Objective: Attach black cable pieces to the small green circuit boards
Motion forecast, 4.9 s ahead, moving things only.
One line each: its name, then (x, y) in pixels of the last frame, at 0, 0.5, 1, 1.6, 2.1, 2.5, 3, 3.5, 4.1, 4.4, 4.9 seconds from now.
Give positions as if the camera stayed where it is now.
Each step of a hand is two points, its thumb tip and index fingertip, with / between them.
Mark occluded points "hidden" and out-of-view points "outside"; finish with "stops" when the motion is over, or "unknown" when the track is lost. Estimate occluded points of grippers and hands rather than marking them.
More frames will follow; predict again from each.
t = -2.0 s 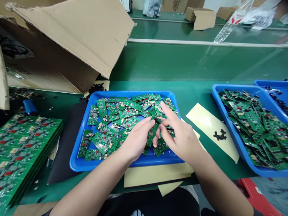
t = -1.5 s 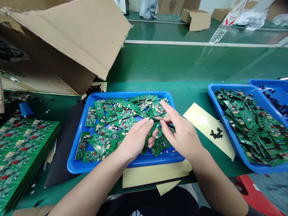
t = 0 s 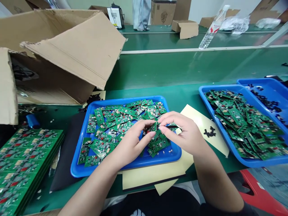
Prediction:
small green circuit board: (152, 128) (150, 125) (140, 121) (146, 129) (151, 135) (155, 135) (157, 132) (152, 139) (152, 128) stops
long black cable strip: (170, 126) (161, 127) (150, 128) (174, 163) (177, 166) (158, 137) (160, 131) (157, 135) (186, 149) (173, 160) (171, 155)
left hand: (154, 133)/(158, 123) (151, 129)/(153, 119) (142, 125)/(141, 113) (150, 132)/(152, 126) (155, 142)/(154, 129) (158, 144)/(161, 129) (156, 141)/(167, 133) (157, 136)/(156, 150) (150, 132)/(159, 125) (149, 133)/(156, 124) (154, 137)/(158, 123)
right hand: (162, 127)/(161, 129) (160, 133)/(155, 135) (212, 122)/(205, 103) (157, 141)/(152, 130) (156, 142)/(151, 127) (158, 135)/(155, 122) (167, 126)/(161, 128) (166, 128)/(153, 131) (174, 122)/(167, 115) (158, 137)/(151, 124) (156, 135)/(151, 123)

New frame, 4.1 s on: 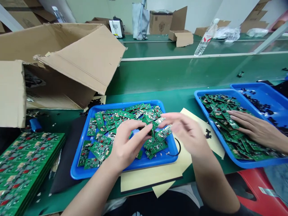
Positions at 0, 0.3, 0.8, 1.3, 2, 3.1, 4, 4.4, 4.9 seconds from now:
small green circuit board: (149, 130) (150, 129) (149, 130) (150, 140) (145, 140) hidden hidden hidden hidden
small green circuit board: hidden hidden hidden hidden hidden hidden (142, 136) (138, 126) (143, 133)
long black cable strip: (179, 149) (167, 159) (165, 155) (165, 147) (165, 139) hidden hidden hidden (151, 131)
left hand: (147, 134)/(155, 127) (146, 135)/(152, 126) (150, 139)/(154, 125) (148, 137)/(153, 130) (139, 131)/(141, 128) (143, 132)/(146, 129) (146, 128)/(142, 132) (141, 129)/(132, 125) (150, 139)/(153, 134)
right hand: (168, 124)/(162, 118) (154, 138)/(148, 126) (152, 137)/(148, 126) (154, 135)/(144, 120) (151, 141)/(149, 141) (207, 110)/(204, 116) (145, 139)/(146, 143) (153, 130)/(151, 124) (154, 133)/(147, 124)

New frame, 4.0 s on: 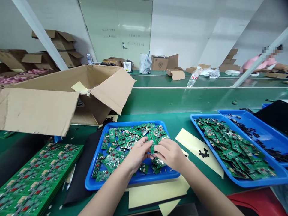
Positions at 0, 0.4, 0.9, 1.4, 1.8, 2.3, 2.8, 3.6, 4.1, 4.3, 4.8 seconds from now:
small green circuit board: (152, 147) (149, 139) (153, 145) (152, 148) (151, 149) (150, 147) (153, 147) (157, 155) (149, 148) (150, 147) (153, 153)
long black cable strip: hidden hidden (159, 144) (165, 162) (160, 151) (164, 159) (167, 159) (168, 160) (164, 155) (163, 155) (165, 144)
left hand: (156, 140)/(152, 144) (152, 140)/(145, 138) (158, 151)/(161, 146) (155, 148)/(158, 147) (158, 150)/(157, 153) (155, 146)/(155, 145) (162, 148)/(160, 146) (170, 154)/(160, 161) (161, 144)/(154, 153) (157, 142)/(154, 152) (157, 142)/(165, 147)
right hand: (155, 151)/(155, 155) (161, 143)/(159, 138) (161, 145)/(156, 138) (162, 149)/(154, 134) (162, 153)/(154, 134) (164, 149)/(159, 130) (167, 151)/(164, 131) (172, 150)/(165, 139) (160, 149)/(157, 148) (161, 147)/(160, 150) (170, 146)/(169, 150)

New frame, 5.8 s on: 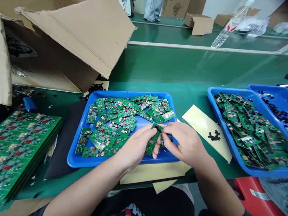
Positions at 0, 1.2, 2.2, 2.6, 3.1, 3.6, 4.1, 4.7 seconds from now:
small green circuit board: (153, 139) (158, 134) (160, 130) (161, 132) (159, 130) (155, 125) (159, 134) (160, 139)
long black cable strip: (159, 130) (161, 130) hidden hidden hidden hidden (195, 154) (187, 157)
left hand: (158, 130)/(161, 139) (163, 130)/(156, 146) (162, 135)/(169, 140) (163, 139)/(168, 123) (162, 135)/(164, 124) (157, 131)/(158, 121) (160, 137)/(165, 133) (156, 134)/(164, 134)
right hand: (165, 134)/(163, 139) (169, 127)/(161, 127) (172, 130)/(172, 134) (175, 133)/(173, 135) (173, 138)/(169, 141) (170, 140)/(164, 136) (212, 136)/(162, 132) (184, 140)/(172, 136)

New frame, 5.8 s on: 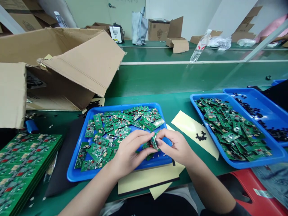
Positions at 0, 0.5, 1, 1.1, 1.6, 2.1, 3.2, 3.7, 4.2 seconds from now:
small green circuit board: (153, 142) (147, 138) (145, 138) (146, 138) (147, 142) (148, 133) (148, 138) (139, 131) (147, 138)
long black cable strip: (173, 160) (149, 136) (148, 134) (148, 135) (151, 132) (153, 129) hidden hidden (150, 140)
left hand: (155, 150)/(158, 138) (147, 139)/(155, 135) (146, 137)/(153, 130) (146, 137)/(154, 130) (152, 141)/(149, 151) (148, 138)/(155, 133) (153, 143)/(152, 136) (145, 136)/(141, 126) (148, 138)/(149, 133)
right hand: (156, 141)/(158, 148) (154, 140)/(149, 142) (156, 136)/(149, 133) (156, 135)/(152, 137) (158, 136)/(149, 139) (154, 141)/(154, 121) (159, 146)/(154, 148) (163, 139)/(157, 121) (154, 143)/(150, 141)

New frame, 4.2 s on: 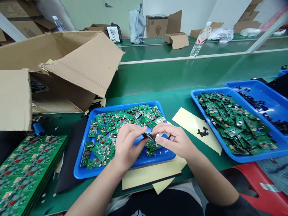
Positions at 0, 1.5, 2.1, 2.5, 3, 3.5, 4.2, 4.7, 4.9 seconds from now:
small green circuit board: (147, 136) hidden (147, 141) (151, 143) hidden hidden hidden hidden hidden
small green circuit board: hidden hidden hidden hidden hidden (155, 136) (139, 127) (133, 124) (129, 123)
long black cable strip: (150, 137) (159, 140) hidden hidden hidden hidden hidden hidden (145, 119)
left hand: (148, 135)/(149, 130) (150, 140)/(157, 131) (142, 133)/(147, 127) (149, 135)/(153, 127) (155, 139)/(156, 133) (154, 152)/(157, 145) (145, 133)/(138, 125) (139, 126)/(137, 125) (136, 123)/(134, 123)
right hand: (154, 140)/(150, 138) (157, 134)/(158, 141) (151, 140)/(158, 132) (151, 148)/(159, 140) (241, 101)/(246, 98) (181, 115)/(182, 113) (141, 123)/(146, 117) (145, 127)/(144, 118) (149, 124)/(147, 118)

